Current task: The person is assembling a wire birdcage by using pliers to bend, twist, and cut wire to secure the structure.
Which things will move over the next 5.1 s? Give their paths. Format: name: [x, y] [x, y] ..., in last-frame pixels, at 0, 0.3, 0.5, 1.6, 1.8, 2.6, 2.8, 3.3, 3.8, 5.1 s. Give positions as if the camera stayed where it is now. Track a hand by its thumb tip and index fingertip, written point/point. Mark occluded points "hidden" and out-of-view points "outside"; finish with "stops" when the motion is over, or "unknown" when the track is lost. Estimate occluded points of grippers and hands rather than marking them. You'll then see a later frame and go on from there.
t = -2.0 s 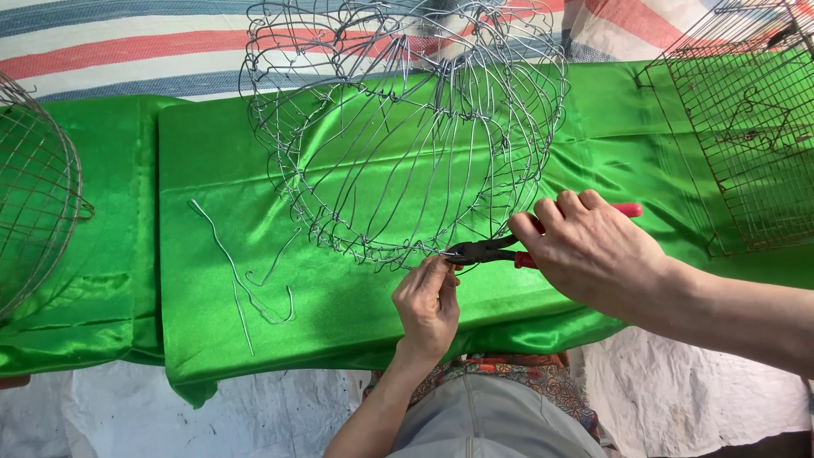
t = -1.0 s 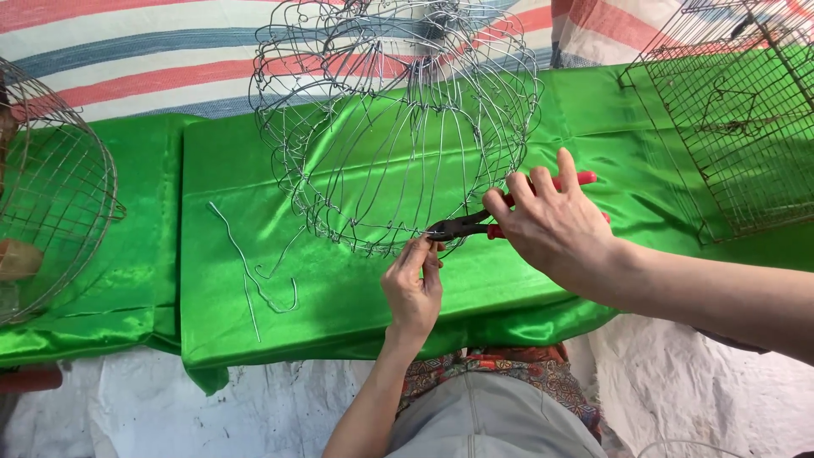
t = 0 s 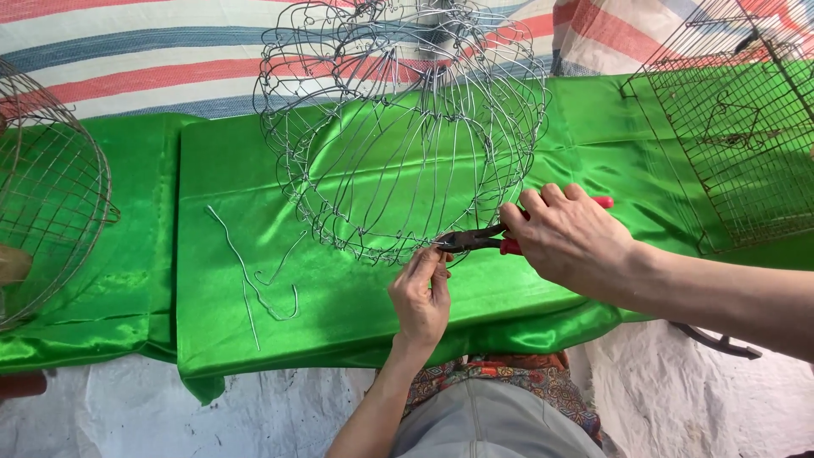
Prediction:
silver wire birdcage frame: [403, 130] [403, 131] [403, 132] [423, 138] [427, 145] [418, 140] [420, 140] [421, 137] [417, 130] [414, 123]
red-handled pliers: [511, 233] [509, 234] [511, 233] [638, 174] [641, 170] [617, 185] [618, 187] [647, 200] stops
left hand: [438, 258]/[450, 252] [435, 258]/[448, 251] [439, 258]/[450, 251] [424, 274]/[422, 260] [394, 276]/[392, 263] [437, 266]/[436, 257] [437, 265]/[435, 258] [424, 273]/[423, 263] [373, 288]/[373, 276] outside
right hand: [532, 235]/[529, 227] [530, 235]/[529, 227] [530, 235]/[530, 225] [627, 183]/[654, 176] [621, 179]/[654, 163] [607, 186]/[635, 180] [606, 187]/[638, 180] [595, 121]/[591, 108] [436, 20]/[456, 12] [485, 227]/[515, 177]

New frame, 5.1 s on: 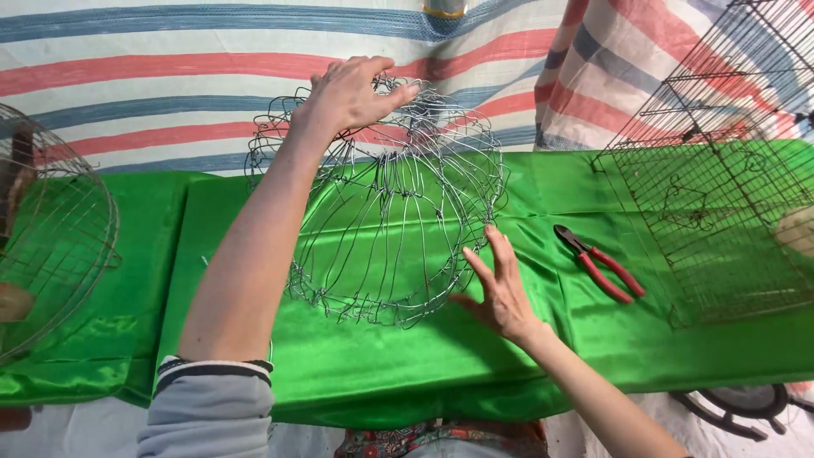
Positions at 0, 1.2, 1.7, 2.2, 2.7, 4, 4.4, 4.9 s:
silver wire birdcage frame: [379, 197] [370, 203] [369, 202] [367, 197] [366, 203] [411, 245] [407, 266] [407, 247]
left hand: [416, 88]/[391, 62] [274, 170]/[256, 130] [254, 181]/[249, 134] [244, 185]/[241, 138] [243, 191]/[235, 138] [289, 224]/[285, 175] [273, 167]/[261, 128] [310, 147]/[323, 124]
right hand: [448, 292]/[467, 250] [493, 161]/[490, 145] [485, 158]/[480, 139] [490, 143]/[481, 124] [499, 132]/[487, 118] [524, 185]/[522, 171] [405, 188]/[402, 126] [294, 206]/[313, 158]

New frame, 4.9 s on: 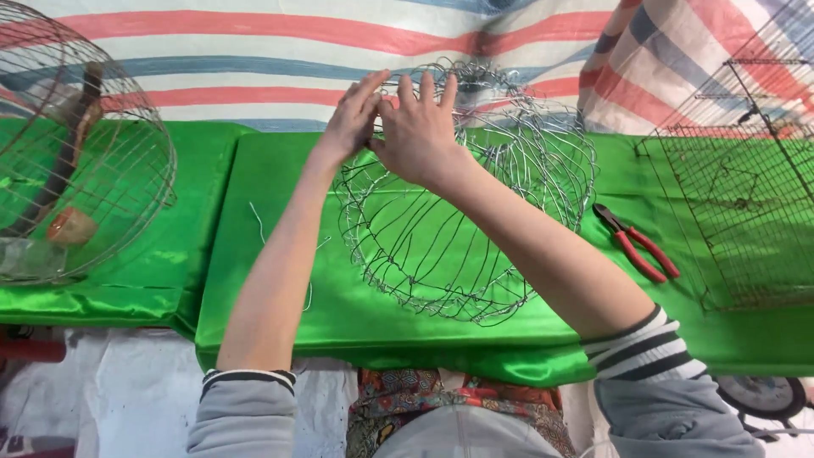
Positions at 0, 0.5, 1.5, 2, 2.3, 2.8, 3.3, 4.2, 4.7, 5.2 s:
left hand: [379, 91]/[391, 72] [369, 94]/[377, 73] [365, 92]/[386, 82] [525, 96]/[503, 55] [523, 104]/[504, 58] [515, 105]/[500, 57] [548, 107]/[537, 69] [544, 110]/[531, 77] [543, 103]/[529, 76] [472, 53]/[461, 28]
right hand: [362, 143]/[382, 101] [352, 143]/[370, 105] [342, 136]/[336, 103] [580, 130]/[574, 140] [567, 145]/[563, 139] [577, 150]/[571, 151] [545, 134]/[532, 158] [545, 127]/[541, 143] [558, 126]/[544, 151] [584, 95]/[579, 95]

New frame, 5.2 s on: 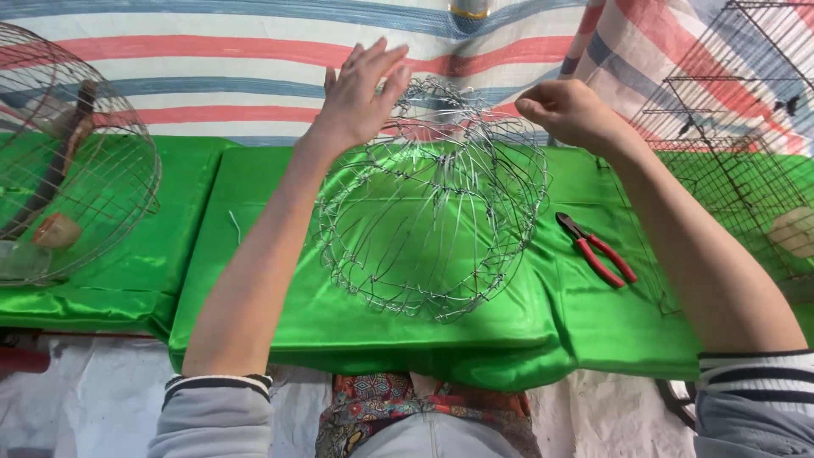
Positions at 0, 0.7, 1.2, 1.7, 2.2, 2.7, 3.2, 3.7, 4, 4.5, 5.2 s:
silver wire birdcage frame: [430, 197] [425, 198] [423, 199] [421, 200] [419, 200] [424, 200] [424, 200] [412, 198] [414, 196] stops
left hand: [408, 68]/[405, 48] [437, 105]/[437, 72] [473, 91]/[460, 62] [478, 111]/[474, 101] [475, 110]/[472, 100] [479, 86]/[473, 63] [376, 97]/[375, 84] [357, 111]/[367, 87] [346, 126]/[367, 86] [308, 92]/[309, 78] [297, 157]/[306, 160]
right hand: [517, 107]/[517, 107] [507, 145]/[496, 106] [503, 151]/[500, 144] [511, 152]/[516, 142] [520, 147]/[511, 138] [500, 157]/[502, 135] [407, 114]/[415, 73] [348, 132]/[364, 94] [347, 131]/[363, 92] [562, 107]/[544, 102] [552, 143]/[525, 156]

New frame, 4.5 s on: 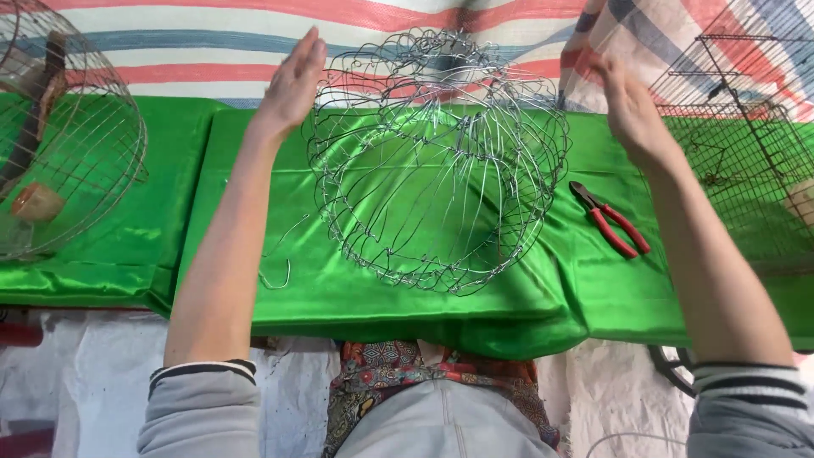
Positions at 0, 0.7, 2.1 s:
silver wire birdcage frame: [438, 162] [437, 160] [412, 162]
left hand: [320, 42]/[317, 25] [302, 118]/[309, 122] [271, 106]/[255, 98]
right hand: [615, 60]/[584, 56] [581, 104]/[547, 119] [568, 80]/[535, 97]

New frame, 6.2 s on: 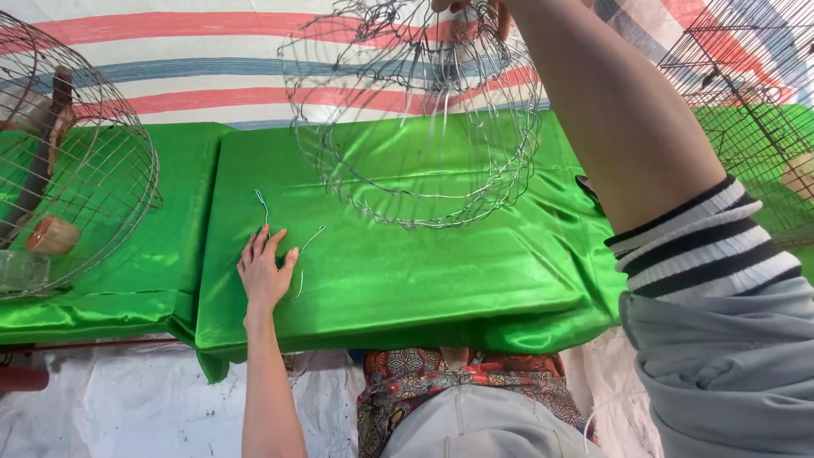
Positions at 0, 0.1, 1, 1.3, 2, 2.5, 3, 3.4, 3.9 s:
left hand: [296, 250]/[285, 234] [296, 251]/[285, 233] [269, 244]/[266, 231] [432, 256]/[424, 241] [442, 250]/[436, 247] [437, 246]/[436, 243] [433, 245]/[433, 243] [443, 245]/[439, 242] [440, 262]/[440, 261]

